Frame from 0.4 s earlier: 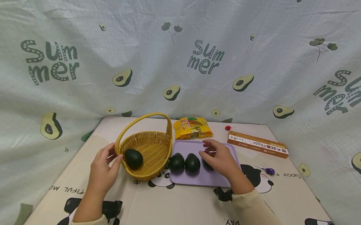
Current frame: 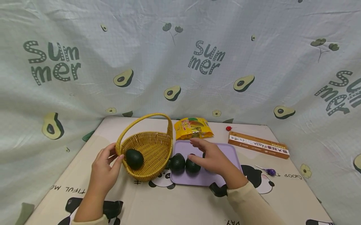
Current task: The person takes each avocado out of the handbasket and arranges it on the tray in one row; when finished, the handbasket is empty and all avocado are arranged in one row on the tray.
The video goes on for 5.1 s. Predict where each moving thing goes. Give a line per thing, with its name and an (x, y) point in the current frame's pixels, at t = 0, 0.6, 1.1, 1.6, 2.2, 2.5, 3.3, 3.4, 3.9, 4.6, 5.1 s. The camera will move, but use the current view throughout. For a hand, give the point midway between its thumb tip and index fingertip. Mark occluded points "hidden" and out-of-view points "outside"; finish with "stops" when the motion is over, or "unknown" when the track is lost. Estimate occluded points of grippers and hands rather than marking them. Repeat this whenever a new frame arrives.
dark green avocado: (134, 159) (134, 159) (134, 159) (134, 159) (134, 159) (134, 159) (135, 159) (134, 159) (134, 159) (137, 151) (146, 147)
right hand: (187, 148) (170, 148) (160, 147) (150, 146) (142, 147) (138, 149) (127, 156) (126, 157) (124, 158) (126, 150) (134, 148)

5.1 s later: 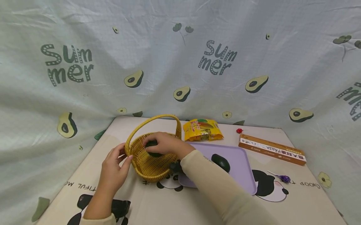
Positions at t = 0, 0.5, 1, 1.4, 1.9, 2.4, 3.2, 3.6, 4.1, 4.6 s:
dark green avocado: (154, 148) (164, 147) (180, 145) (193, 144) (218, 143) (230, 148) (232, 159) (232, 162) stops
right hand: (142, 149) (155, 149) (172, 147) (185, 145) (209, 141) (223, 146) (227, 157) (227, 159) (230, 160) (230, 163)

